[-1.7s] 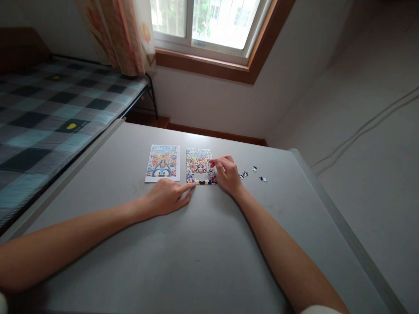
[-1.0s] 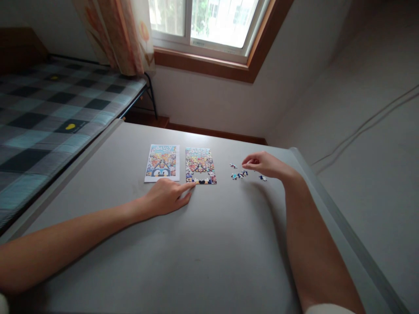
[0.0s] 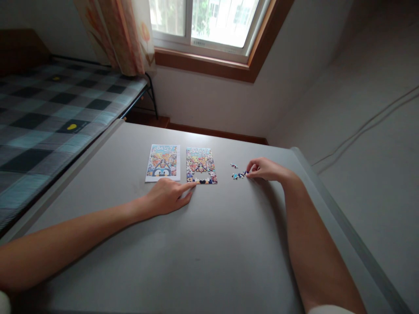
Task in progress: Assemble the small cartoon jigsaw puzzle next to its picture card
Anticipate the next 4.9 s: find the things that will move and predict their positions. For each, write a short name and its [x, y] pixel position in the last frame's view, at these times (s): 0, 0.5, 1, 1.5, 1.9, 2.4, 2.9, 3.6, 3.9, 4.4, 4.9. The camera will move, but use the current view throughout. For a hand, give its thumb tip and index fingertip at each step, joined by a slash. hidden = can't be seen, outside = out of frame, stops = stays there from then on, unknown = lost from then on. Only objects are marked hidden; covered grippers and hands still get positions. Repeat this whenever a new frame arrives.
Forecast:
right hand: [246, 176]/[248, 174] [248, 177]/[249, 174] [248, 177]/[250, 173] [248, 177]/[249, 173] [252, 169]/[252, 167] [264, 169]/[265, 170] [264, 179]/[265, 178] [264, 178]/[265, 178] [262, 178]/[264, 178] [261, 178]/[263, 178] [259, 169]/[264, 173]

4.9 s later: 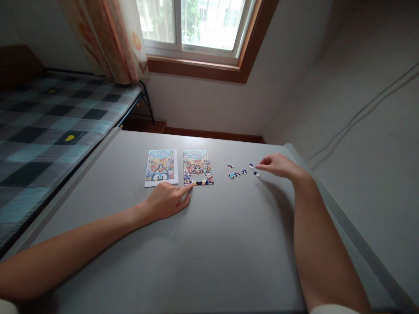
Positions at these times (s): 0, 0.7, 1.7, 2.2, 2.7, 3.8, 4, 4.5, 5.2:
left hand: [189, 196]/[193, 185] [193, 196]/[195, 185] [194, 197]/[196, 181] [193, 197]/[197, 180] [189, 195]/[190, 177] [200, 201]/[203, 183] stops
right hand: [255, 168]/[260, 171] [252, 177]/[253, 173] [251, 185]/[254, 178] [251, 184]/[254, 178] [250, 182]/[253, 176] [251, 179]/[252, 173] [251, 179]/[252, 173] [255, 177]/[255, 171] [236, 162]/[233, 158]

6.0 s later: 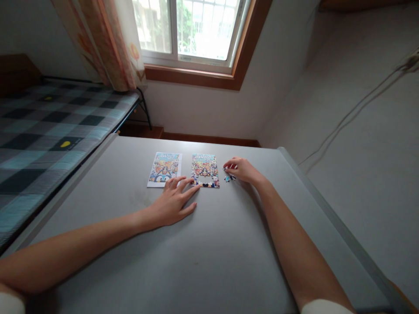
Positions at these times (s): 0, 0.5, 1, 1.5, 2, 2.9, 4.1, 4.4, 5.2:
white patterned jigsaw piece: [225, 168] [224, 167] [214, 168] [208, 171] [206, 175] stops
right hand: [226, 170]/[223, 169] [225, 170]/[221, 166] [215, 167]/[214, 167] [210, 172]/[208, 172] [207, 175]/[205, 176] [207, 178]/[206, 178] [207, 178]/[207, 178] [208, 178]/[207, 178] [213, 178]/[205, 179]

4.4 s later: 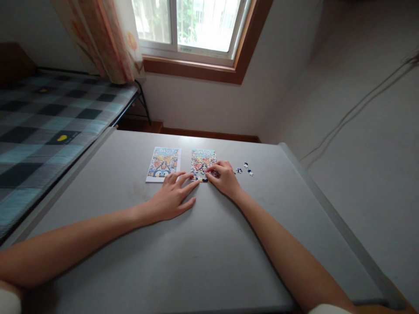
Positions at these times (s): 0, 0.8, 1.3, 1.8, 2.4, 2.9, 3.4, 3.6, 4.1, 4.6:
right hand: [207, 173]/[207, 173] [213, 173]/[205, 175] [208, 177]/[200, 177] [214, 171]/[205, 167] [221, 166]/[213, 163] [236, 153]/[230, 153] [249, 166]/[247, 168] [250, 169]/[246, 168] [242, 173]/[241, 173] [242, 172]/[240, 172]

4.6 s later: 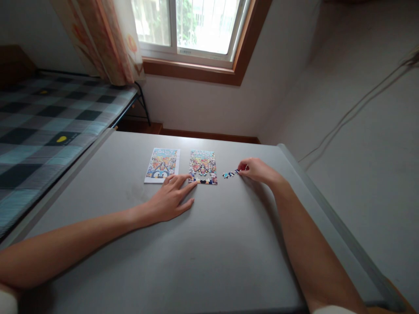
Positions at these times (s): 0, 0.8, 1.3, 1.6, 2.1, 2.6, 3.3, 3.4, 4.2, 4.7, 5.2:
blue, black and white jigsaw piece: [232, 174] [232, 174] [232, 174] [232, 174] [232, 174] [232, 174] [232, 174] [232, 174] [231, 174] [229, 170] [212, 169]
left hand: [193, 199]/[201, 183] [192, 199]/[199, 189] stops
right hand: [240, 173]/[239, 173] [240, 173]/[239, 173] [240, 172]/[239, 173] [241, 173]/[239, 174] [252, 168]/[250, 167] [247, 168]/[245, 167] [233, 176]/[232, 175] [233, 176]/[232, 175] [231, 178]/[229, 175] [231, 172]/[228, 171] [212, 170]/[209, 169]

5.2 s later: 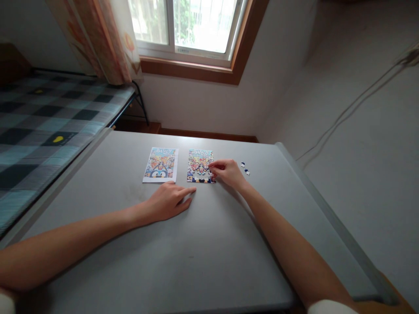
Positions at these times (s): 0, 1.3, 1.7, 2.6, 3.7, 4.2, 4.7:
blue, black and white jigsaw piece: [210, 168] [207, 171] [207, 171] [207, 174] [199, 165] [195, 169] [196, 171]
right hand: [210, 168]/[207, 168] [208, 170]/[206, 171] [209, 169]/[208, 171] [207, 175]/[210, 173] [201, 165]/[200, 165] [197, 167]/[194, 168] [197, 170]/[194, 171]

